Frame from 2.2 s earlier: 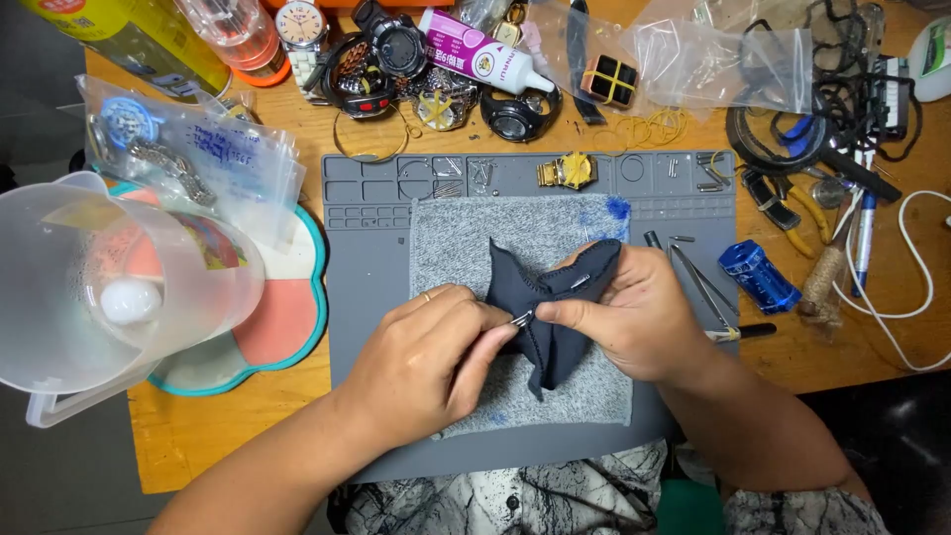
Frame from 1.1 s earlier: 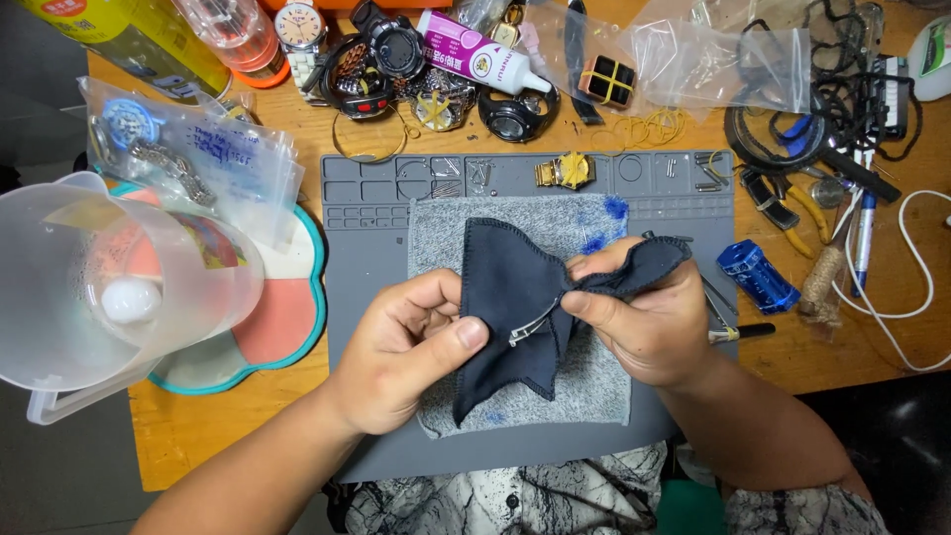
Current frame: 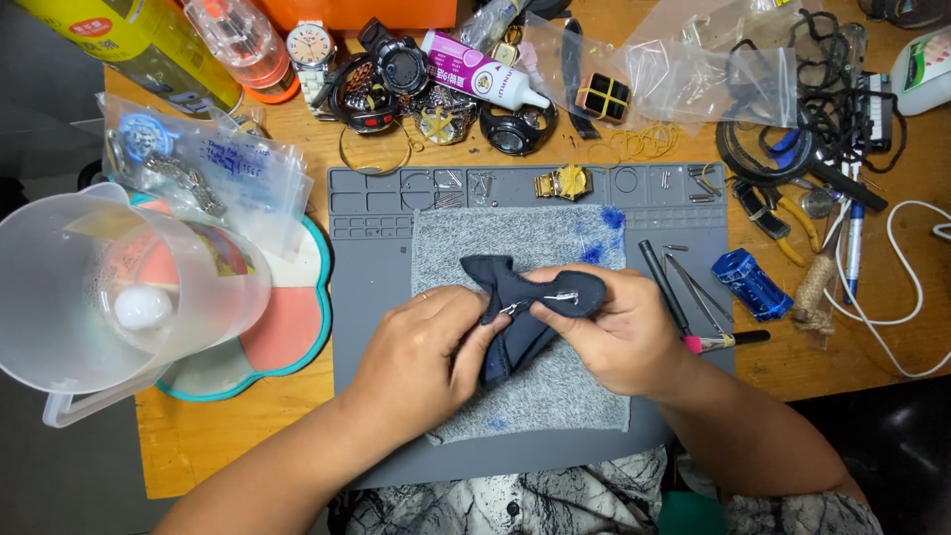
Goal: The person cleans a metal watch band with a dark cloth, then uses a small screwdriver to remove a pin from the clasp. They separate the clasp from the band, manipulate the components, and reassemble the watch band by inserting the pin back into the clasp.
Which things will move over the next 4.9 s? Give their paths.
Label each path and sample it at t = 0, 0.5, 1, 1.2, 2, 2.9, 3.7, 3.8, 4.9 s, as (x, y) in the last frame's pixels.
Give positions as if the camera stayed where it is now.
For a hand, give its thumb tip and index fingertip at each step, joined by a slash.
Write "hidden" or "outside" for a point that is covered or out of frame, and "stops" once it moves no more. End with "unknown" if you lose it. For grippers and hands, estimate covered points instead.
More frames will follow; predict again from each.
dark navy cloth: (520, 305) (517, 313) (530, 317) (524, 316) (529, 308) (527, 326) (523, 320) (523, 322) (535, 332)
left hand: (499, 318)/(472, 336) (506, 324)/(475, 338) (504, 336)/(498, 334) (476, 355)/(515, 316) (495, 325)/(494, 311) (501, 325)/(481, 338) (493, 315)/(479, 317) (498, 318)/(487, 320) (504, 346)/(478, 342)
right hand: (534, 310)/(528, 280) (520, 327)/(525, 298) (524, 320)/(541, 310) (528, 301)/(541, 290) (533, 287)/(537, 280) (516, 309)/(518, 295) (533, 299)/(533, 301) (518, 305)/(531, 311) (529, 312)/(540, 317)

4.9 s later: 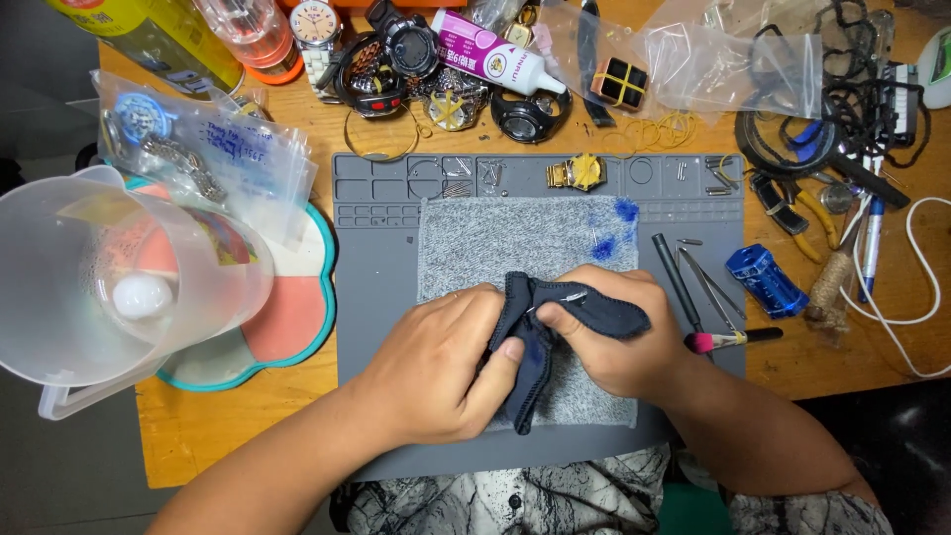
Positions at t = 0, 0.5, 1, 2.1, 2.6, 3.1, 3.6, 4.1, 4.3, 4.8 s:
dark navy cloth: (541, 327) (548, 338) (552, 328) (618, 395) (654, 372) (910, 246) (910, 246) hidden hidden hidden
silver folding watch clasp: (553, 302) (571, 310) (558, 301) (605, 443) (762, 435) outside (637, 287) (598, 269) stops
silver metal link watch band: hidden hidden hidden (572, 330) (572, 330) (568, 324) (565, 318) (555, 304) (549, 309) (548, 309)
left hand: (516, 345)/(488, 340) (493, 329)/(509, 338) (494, 329)/(485, 353) (582, 490)/(583, 473) (763, 529)/(678, 493) (808, 317)/(836, 227) (573, 331)/(571, 289) (564, 303)/(563, 276) (564, 333)/(546, 280) (543, 315)/(541, 289)
right hand: (541, 310)/(552, 315) (543, 305)/(576, 323) (552, 306)/(565, 297) (684, 493)/(704, 355) (788, 467)/(764, 453) outside (636, 286)/(612, 278) (593, 277)/(587, 262) (596, 275)/(598, 264) (592, 287)/(603, 242)

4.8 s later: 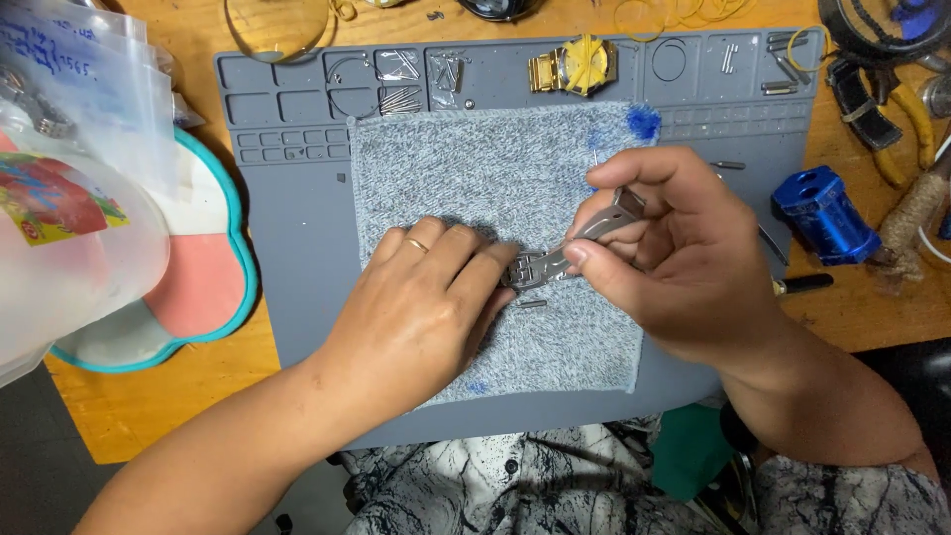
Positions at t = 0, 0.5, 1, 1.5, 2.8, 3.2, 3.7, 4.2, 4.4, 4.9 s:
silver folding watch clasp: (591, 233) (584, 235) (568, 256) (556, 279) (561, 269) (562, 244) (566, 265) (564, 281) (564, 280) (569, 270)
silver metal link watch band: (525, 269) (521, 271) (502, 278) (499, 275) (497, 277) (509, 272) stops
left hand: (512, 287)/(509, 251) (502, 297)/(509, 250) (493, 310)/(508, 252) (496, 301)/(508, 264) (503, 310)/(510, 239) (511, 294)/(490, 247) (516, 298)/(496, 262) (521, 298)/(504, 266) (520, 300)/(502, 268) (521, 307)/(507, 263)
right hand: (578, 252)/(596, 189) (589, 242)/(584, 185) (578, 270)/(564, 220) (561, 288)/(593, 269) (568, 268)/(594, 256) (576, 258)/(557, 229) (562, 279)/(563, 248) (563, 280)/(559, 272) (563, 280)/(559, 272) (568, 273)/(559, 256)

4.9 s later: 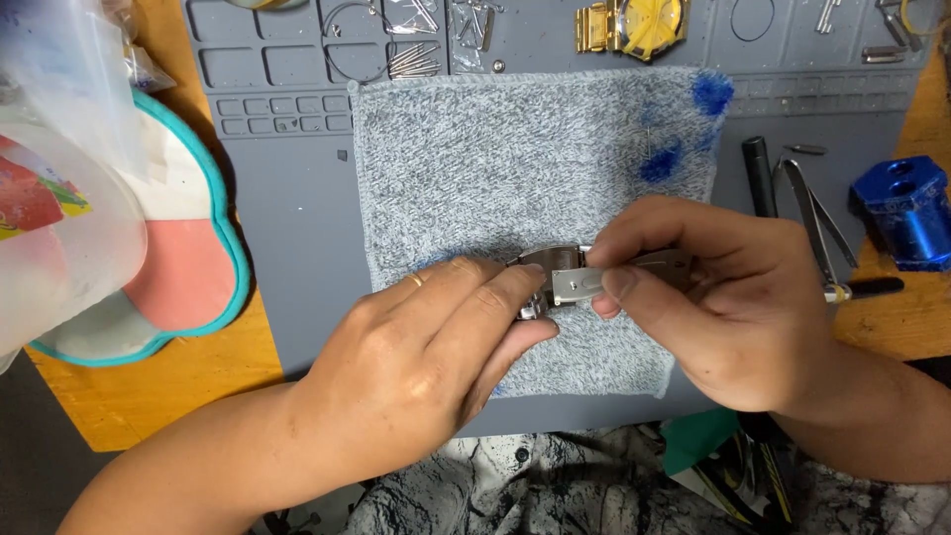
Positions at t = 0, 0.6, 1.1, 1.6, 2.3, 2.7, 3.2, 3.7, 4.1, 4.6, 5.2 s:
silver folding watch clasp: (609, 279) (611, 293) (611, 292) (611, 291) (597, 296) (595, 293) (613, 261) (603, 286) stops
left hand: (553, 331)/(537, 276) (557, 346)/(542, 292) (558, 342)/(542, 298) (558, 336)/(545, 297) (529, 305)/(539, 279) (528, 315)/(535, 244) (530, 322)/(531, 280) (533, 313)/(537, 269) (534, 312)/(539, 273) (531, 314)/(536, 272) (526, 306)/(536, 291)
right hand: (607, 281)/(599, 263) (607, 291)/(585, 292) (611, 289)/(594, 287) (605, 298)/(590, 279) (600, 316)/(607, 294) (592, 311)/(603, 287) (613, 279)/(607, 256) (595, 303)/(589, 279) (596, 304)/(593, 275) (594, 306)/(591, 277) (584, 306)/(586, 284)

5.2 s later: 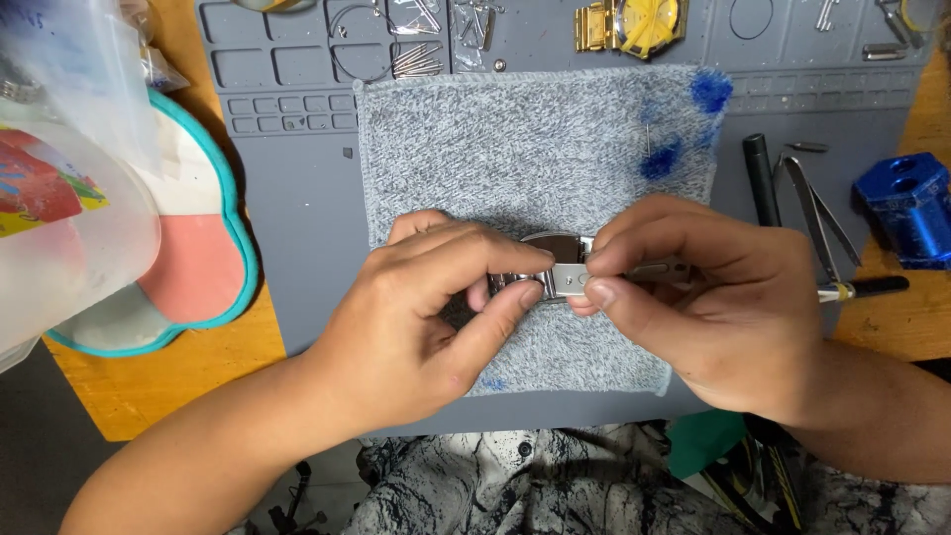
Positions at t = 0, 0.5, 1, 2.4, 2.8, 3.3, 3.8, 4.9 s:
silver folding watch clasp: (609, 276) (601, 277) (591, 288) (604, 275) (613, 274) (613, 284) stops
left hand: (535, 293)/(545, 278) (526, 301)/(533, 237) (527, 306)/(540, 256) (537, 308)/(532, 274) (543, 311)/(544, 276) (551, 319)/(547, 276) (553, 319)/(541, 281) (557, 321)/(540, 284)
right hand: (592, 294)/(593, 272) (587, 296)/(588, 275) (577, 303)/(585, 284) (585, 298)/(591, 277) (596, 288)/(604, 280) stops

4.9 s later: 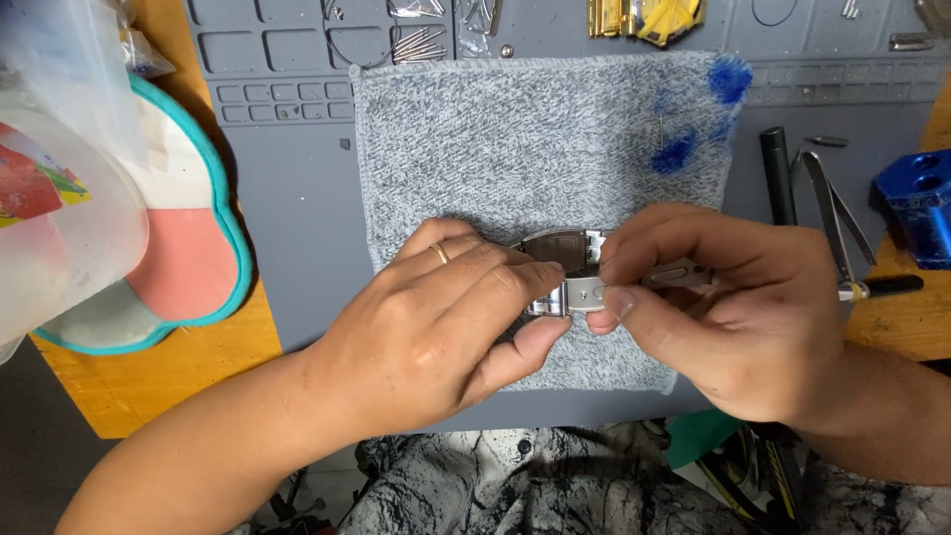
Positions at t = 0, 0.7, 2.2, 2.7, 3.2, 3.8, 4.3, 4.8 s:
silver folding watch clasp: (621, 287) (611, 305) (596, 284) (560, 287) (546, 281) (551, 279) (565, 267) (566, 256)
silver metal link watch band: (551, 262) (543, 284) (640, 279) (626, 277) (601, 267) (603, 267) (623, 256) (629, 239)
slim dark gray screwdriver: (779, 178) (779, 178) (779, 178) outside (899, 87) outside outside outside
left hand: (564, 329)/(545, 287) (559, 346)/(551, 315) (551, 293)/(556, 313) (518, 296)/(527, 309) (508, 295)/(520, 312) (510, 292)/(518, 313) (519, 285)/(524, 303) (512, 278)/(523, 296)
right hand: (606, 302)/(612, 291) (604, 316)/(589, 297) (830, 276)/(847, 188) (943, 242)/(927, 197) (800, 109)/(793, 112) (855, 214)/(856, 208) (946, 242)/(913, 233) outside

